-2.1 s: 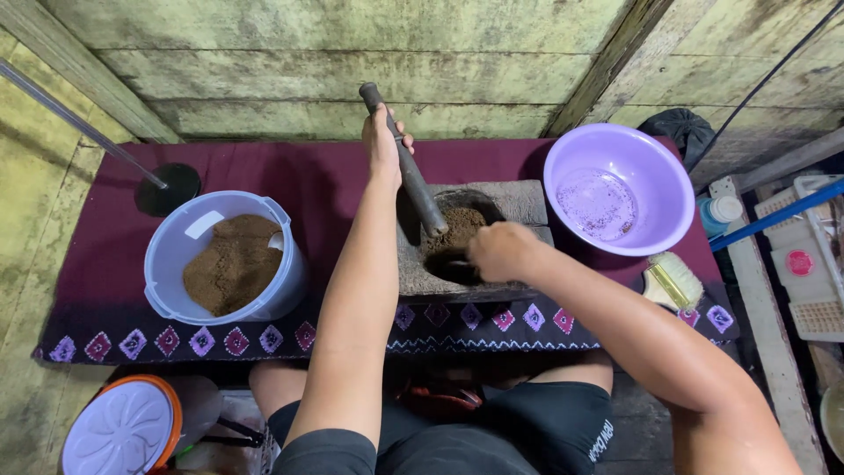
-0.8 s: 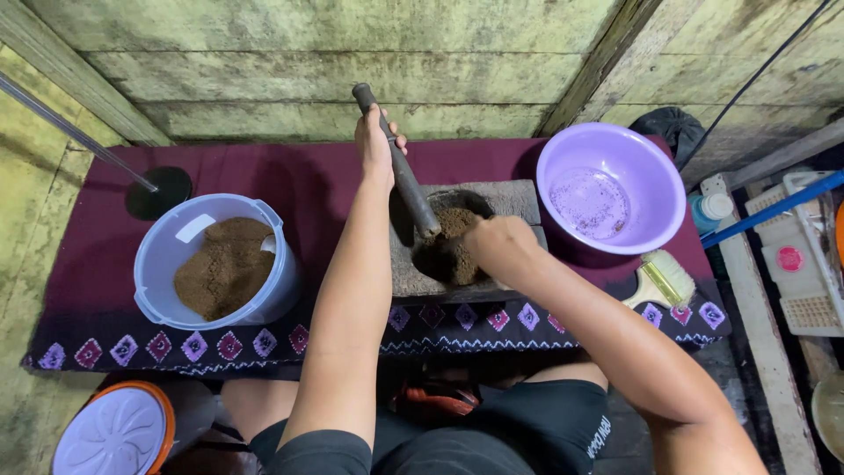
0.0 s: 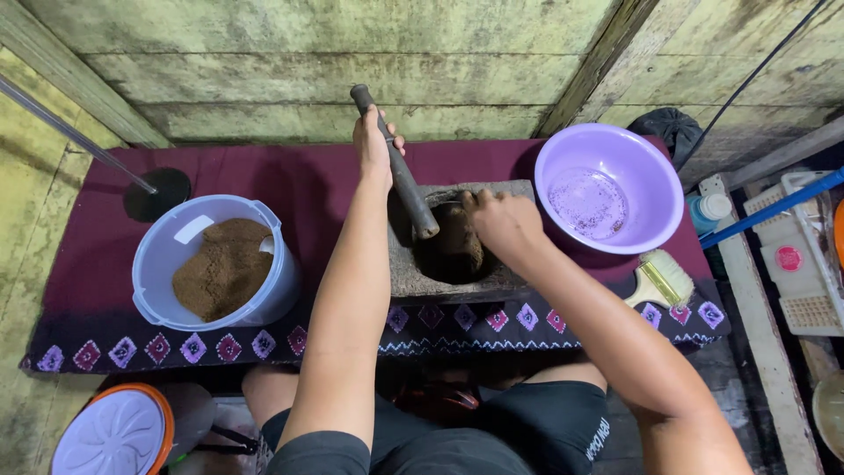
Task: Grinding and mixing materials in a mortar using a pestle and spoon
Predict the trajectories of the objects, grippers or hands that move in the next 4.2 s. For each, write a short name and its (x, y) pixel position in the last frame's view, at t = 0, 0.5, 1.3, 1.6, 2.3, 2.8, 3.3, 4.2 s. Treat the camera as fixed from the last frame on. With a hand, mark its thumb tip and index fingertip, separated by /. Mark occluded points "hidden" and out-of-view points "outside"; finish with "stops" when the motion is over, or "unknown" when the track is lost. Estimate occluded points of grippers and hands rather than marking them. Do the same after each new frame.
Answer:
dark gray rod pestle: (394, 162) (394, 161) (396, 161) (395, 162) (395, 162) (397, 161) (396, 161) (415, 144)
metal spoon: (463, 207) (467, 235) (467, 220) (459, 233) (469, 221) (471, 217) (483, 212) (492, 161)
left hand: (374, 105)/(383, 115) (373, 105)/(382, 114) (374, 104)/(383, 114) (374, 105)/(383, 115) (375, 104)/(384, 115) (376, 105)/(386, 114) (376, 103)/(385, 114) (385, 85)/(398, 81)
right hand: (483, 215)/(476, 211) (490, 235)/(493, 244) (481, 217)/(493, 226) (478, 230)/(477, 234) (480, 210)/(499, 230) (488, 216)/(486, 217) (501, 221)/(499, 221) (498, 168)/(506, 172)

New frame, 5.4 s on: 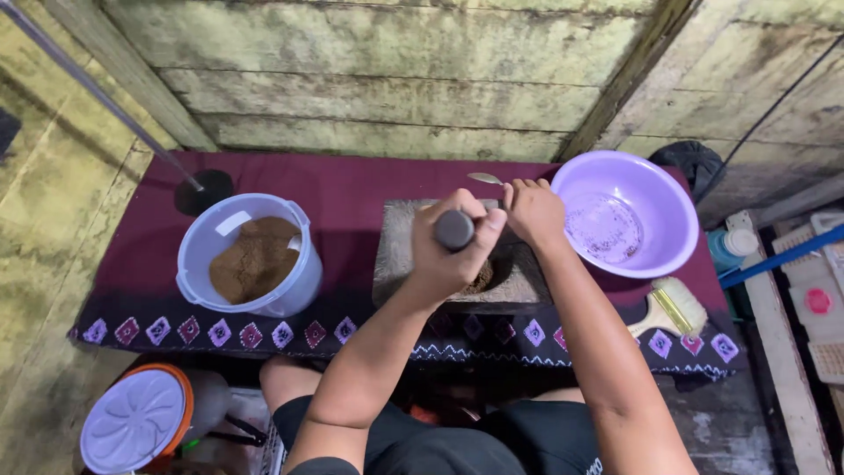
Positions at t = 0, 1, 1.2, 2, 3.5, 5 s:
dark gray rod pestle: (454, 234) (463, 236) (462, 246) (447, 252) (435, 244) (417, 259)
metal spoon: (502, 183) (503, 185) (503, 183) (503, 186) (501, 187) (480, 233)
left hand: (498, 213)/(482, 237) (495, 216)/(478, 237) (503, 224)/(478, 250) (472, 237)/(456, 258) (440, 214)/(426, 247) (427, 239)/(413, 267)
right hand: (504, 186)/(514, 195) (506, 187)/(513, 194) (505, 186)/(514, 195) (506, 187)/(515, 197) (505, 188)/(513, 198) (499, 238)/(505, 249)

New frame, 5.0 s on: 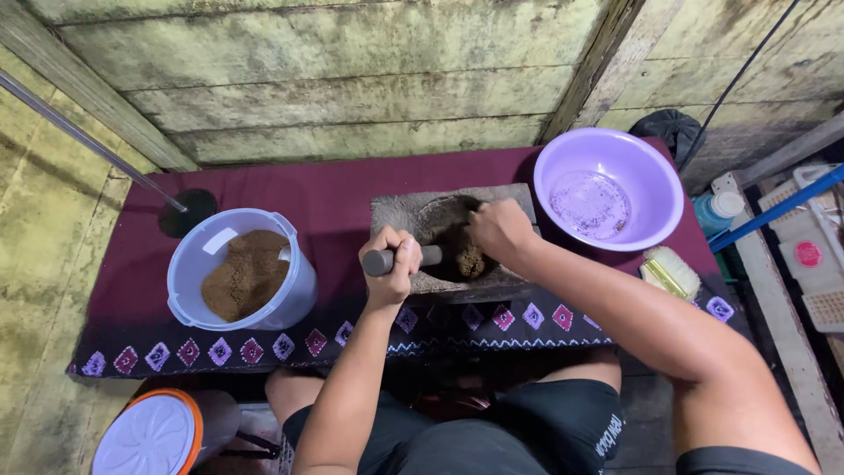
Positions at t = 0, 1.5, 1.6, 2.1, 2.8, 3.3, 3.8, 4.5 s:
dark gray rod pestle: (405, 257) (426, 184) (428, 184) (380, 191) stops
metal spoon: (467, 224) (487, 240) (487, 239) (467, 219) (470, 227) (473, 218) (478, 253) (466, 252)
left hand: (413, 237)/(402, 266) (431, 157)/(409, 129) (430, 156)/(407, 135) (351, 144)/(362, 136) (362, 144)/(371, 140) stops
right hand: (486, 227)/(493, 238) (502, 243)/(509, 248) (510, 243)/(515, 248) (466, 231)/(475, 232) (480, 229)/(478, 231) (477, 224)/(485, 228) (497, 246)/(504, 255) (475, 236)/(488, 243)

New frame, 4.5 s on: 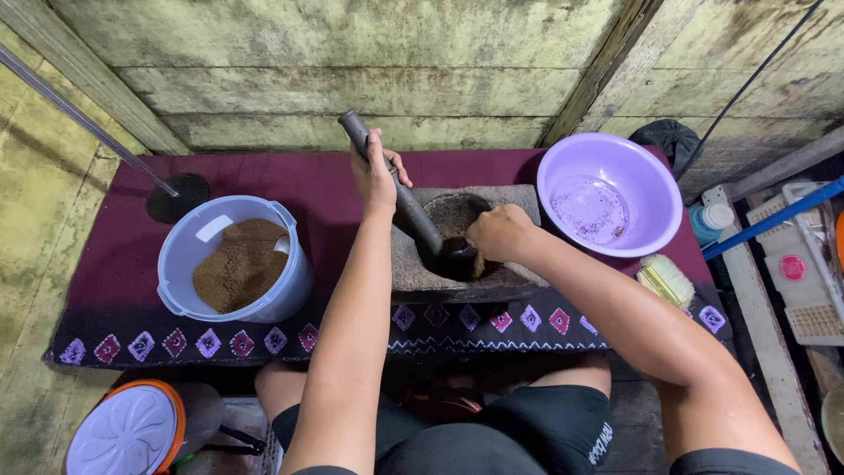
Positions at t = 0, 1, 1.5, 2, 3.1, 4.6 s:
metal spoon: (468, 252) (471, 254) (490, 225) (481, 223) (473, 227) (466, 213)
right hand: (478, 236)/(491, 244) (491, 230)/(497, 244) (514, 224)/(511, 231) (505, 224)/(499, 228) (492, 215)/(487, 225) (486, 205)/(481, 210)

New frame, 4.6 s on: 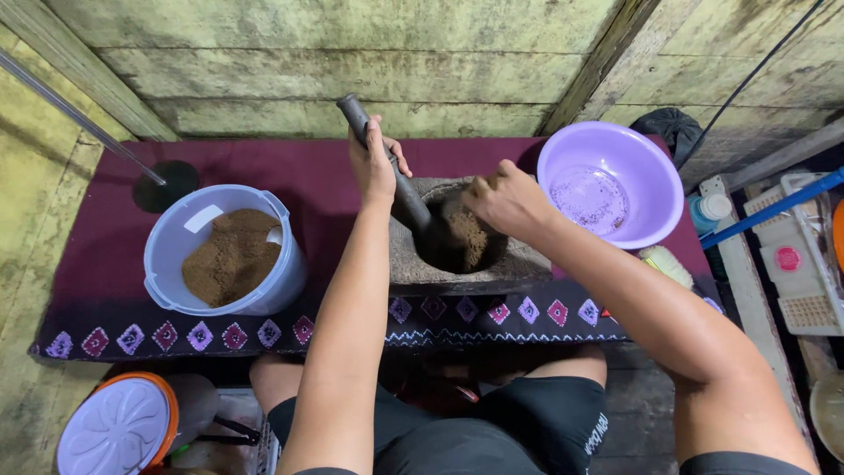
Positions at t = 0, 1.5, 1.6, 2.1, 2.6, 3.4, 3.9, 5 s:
metal spoon: (466, 203) (481, 235) (483, 256) (471, 206) (463, 203) (479, 205) (467, 199) (479, 202)
left hand: (372, 122)/(379, 118) (346, 124)/(359, 120) stops
right hand: (486, 195)/(481, 200) (498, 218)/(511, 225) (500, 242)/(504, 249) (484, 197)/(483, 200) (479, 198)/(482, 201) (496, 206)/(506, 216) (478, 202)/(473, 197) (496, 208)/(491, 207)

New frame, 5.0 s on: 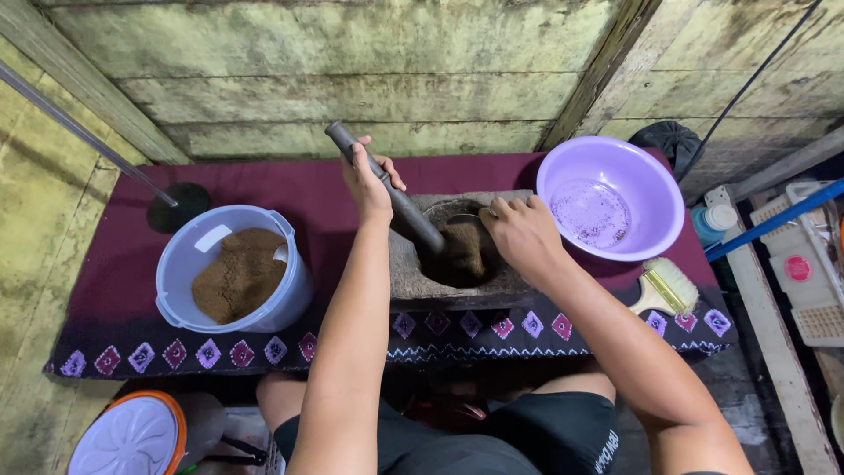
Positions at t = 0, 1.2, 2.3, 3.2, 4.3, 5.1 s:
dark gray rod pestle: (386, 189) (406, 155) (417, 176) stops
metal spoon: (479, 218) (498, 171) (459, 225) (460, 226) (467, 228) (470, 227)
left hand: (355, 145)/(367, 141) (380, 89)/(395, 103) (416, 137)/(412, 142) (414, 139)/(413, 142) (412, 136)/(413, 142) (410, 131)/(408, 137)
right hand: (495, 223)/(491, 223) (510, 189)/(509, 183) (472, 222)/(471, 226) (474, 231)/(471, 229) (481, 232)/(483, 236) (485, 229)/(487, 238)

